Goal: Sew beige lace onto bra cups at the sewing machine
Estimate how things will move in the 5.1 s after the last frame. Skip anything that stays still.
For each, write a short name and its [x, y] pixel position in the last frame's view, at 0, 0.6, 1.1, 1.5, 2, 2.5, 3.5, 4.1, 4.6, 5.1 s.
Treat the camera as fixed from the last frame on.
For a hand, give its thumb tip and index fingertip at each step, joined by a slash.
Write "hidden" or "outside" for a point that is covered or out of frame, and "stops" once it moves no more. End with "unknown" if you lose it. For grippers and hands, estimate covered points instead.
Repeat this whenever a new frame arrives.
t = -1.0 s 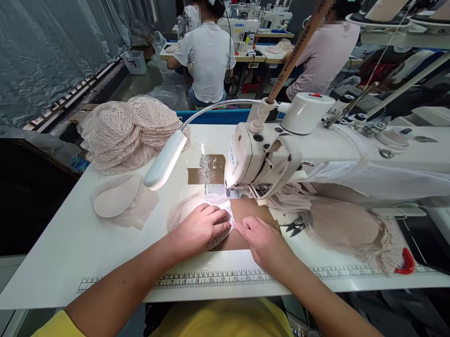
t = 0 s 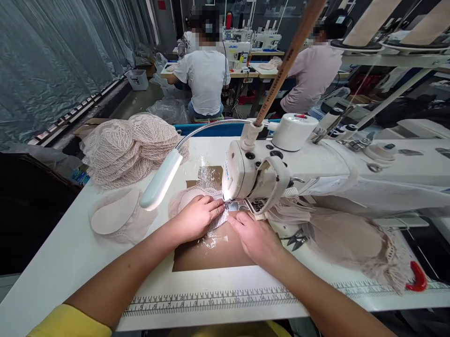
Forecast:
beige lace bra cup: [195, 203] [194, 198] [196, 196] [207, 240] [205, 237] [205, 226] [201, 206] [200, 198] stops
left hand: [214, 218]/[225, 208] [216, 217]/[228, 210] [215, 213]/[226, 206] [215, 220]/[213, 220] [221, 226]/[228, 216] [214, 225]/[227, 214] [219, 215]/[225, 208] [221, 228]/[228, 220] [223, 225]/[229, 217] [224, 225]/[230, 218]
right hand: [246, 229]/[229, 218] [245, 222]/[228, 211] [241, 221]/[228, 213] [241, 218]/[232, 213] [243, 226]/[228, 215] [240, 222]/[227, 211] [238, 221]/[225, 210] [239, 224]/[225, 215] [238, 220]/[228, 212] [243, 226]/[227, 217]

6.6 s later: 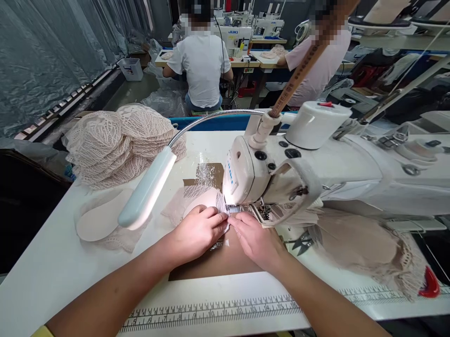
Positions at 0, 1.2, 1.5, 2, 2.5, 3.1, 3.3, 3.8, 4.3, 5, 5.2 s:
beige lace bra cup: [195, 205] [195, 203] [192, 197] [197, 187] [179, 189] stops
beige lace bra cup: [107, 218] [107, 218] [107, 218] [107, 218] [107, 218] [114, 291] [192, 310] [217, 256] [221, 258] [212, 251] [208, 245]
left hand: [224, 229]/[227, 226] [222, 235]/[226, 225] [221, 230]/[226, 216] [215, 215]/[218, 203] [197, 201]/[194, 185] [106, 269]/[115, 260] [187, 281]/[195, 254] [211, 218]/[213, 217] [224, 235]/[228, 228] [221, 225]/[225, 212] [215, 220]/[223, 213]
right hand: [239, 226]/[226, 219] [244, 229]/[228, 220] [242, 225]/[227, 214] [241, 226]/[228, 217] [239, 227]/[227, 221] [239, 229]/[227, 223] [241, 231]/[231, 227] [235, 239]/[236, 248] [237, 229]/[228, 223] [235, 224]/[229, 215] [239, 222]/[229, 216]

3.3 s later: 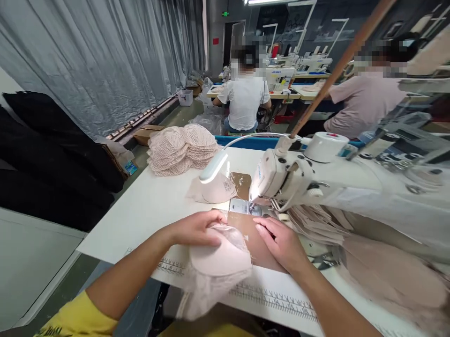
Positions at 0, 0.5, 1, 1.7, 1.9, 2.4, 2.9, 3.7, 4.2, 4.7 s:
beige lace bra cup: [218, 260] [238, 241] [240, 245] [234, 239] [231, 233] [230, 231] [229, 225] [228, 225] [228, 225] [231, 221]
left hand: [216, 242]/[223, 229] [237, 213]/[239, 213] [247, 226]/[250, 223] [244, 220]/[249, 212] [241, 214]/[248, 212] [246, 228]/[248, 223] [242, 216]/[247, 214] [240, 222]/[253, 220] [240, 222]/[252, 220] [241, 220]/[252, 214]
right hand: [261, 226]/[253, 223] [255, 232]/[256, 241] [258, 228]/[250, 222] [257, 224]/[252, 217] [260, 222]/[252, 217] [264, 226]/[251, 223] [263, 224]/[251, 217] [262, 226]/[250, 216] [261, 225]/[248, 213] [260, 223]/[249, 212]

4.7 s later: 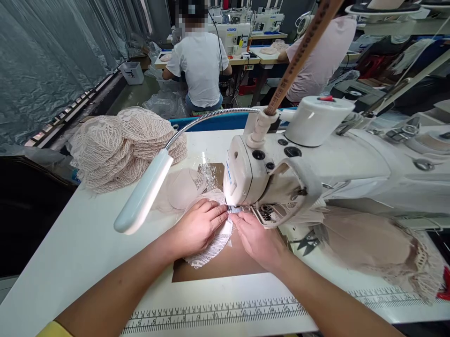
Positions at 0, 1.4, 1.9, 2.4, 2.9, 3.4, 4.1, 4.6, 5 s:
beige lace bra cup: [207, 230] [204, 206] [205, 206] [205, 206] [205, 203] [203, 203] [203, 199] stops
left hand: [219, 227]/[230, 215] [219, 230]/[216, 231] [216, 225]/[209, 235] [221, 228]/[210, 239] [221, 236]/[229, 227] [224, 233]/[230, 219] [224, 229]/[229, 214] [227, 233]/[232, 219] [224, 229]/[230, 218]
right hand: [241, 223]/[227, 212] [240, 229]/[227, 226] [239, 233]/[226, 234] [236, 239]/[226, 238] [243, 228]/[229, 223] [247, 228]/[230, 217] [246, 228]/[229, 218] [243, 235]/[230, 232] [246, 238]/[232, 235]

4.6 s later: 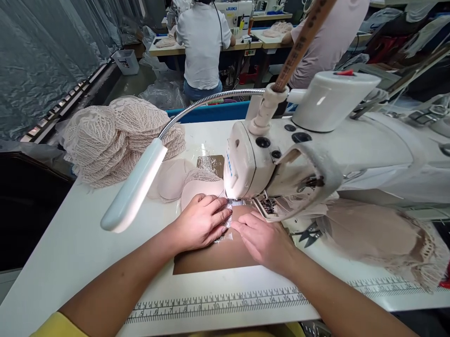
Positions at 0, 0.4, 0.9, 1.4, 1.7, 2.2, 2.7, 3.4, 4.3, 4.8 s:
beige lace bra cup: [201, 192] [203, 191] [201, 187] [199, 184] [198, 192] [206, 223] [202, 214] [199, 207] [189, 195] [181, 189]
left hand: [227, 226]/[232, 212] [225, 222]/[231, 211] [222, 216]/[231, 210] [220, 212]/[228, 203] [221, 222]/[221, 207] [227, 231]/[232, 218] [222, 222]/[231, 209] [219, 221]/[231, 210] [214, 208]/[220, 198] [204, 205]/[211, 200]
right hand: [245, 228]/[230, 224] [247, 231]/[233, 228] [247, 220]/[231, 208] [246, 217]/[232, 208] [246, 217]/[235, 211] [249, 221]/[235, 217] [249, 225]/[234, 220] [248, 231]/[233, 227] [239, 223]/[226, 211] [318, 247]/[288, 230]

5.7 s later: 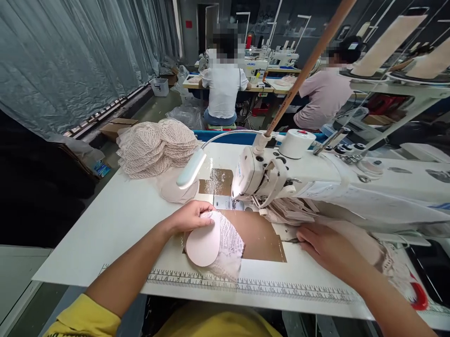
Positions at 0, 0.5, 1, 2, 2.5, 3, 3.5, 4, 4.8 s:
beige lace bra cup: [177, 187] [177, 187] [177, 187] [177, 187] [177, 187] [177, 187] [177, 187] [177, 187] [188, 231]
beige lace bra cup: [212, 243] [212, 254] [211, 253] [215, 259] [221, 263] [221, 264] [220, 266] [222, 265] [243, 272]
black thread snips: [294, 240] [251, 233] [231, 221] [232, 216] [234, 227] [237, 235] [235, 233] [237, 224] [223, 222]
left hand: [215, 222]/[216, 217] [222, 226]/[222, 228] [220, 226]/[223, 229] [227, 232]/[225, 238] [214, 233]/[221, 225] [214, 234]/[213, 237] [224, 236]/[224, 240] [220, 237]/[214, 243] [207, 205]/[195, 212]
right hand: [305, 239]/[305, 245] [248, 231]/[238, 226] [236, 224]/[226, 218] [230, 224]/[228, 219] [224, 234]/[228, 231] [228, 237]/[228, 241] [228, 238]/[225, 234] [231, 229]/[229, 226] [216, 228]/[219, 230]

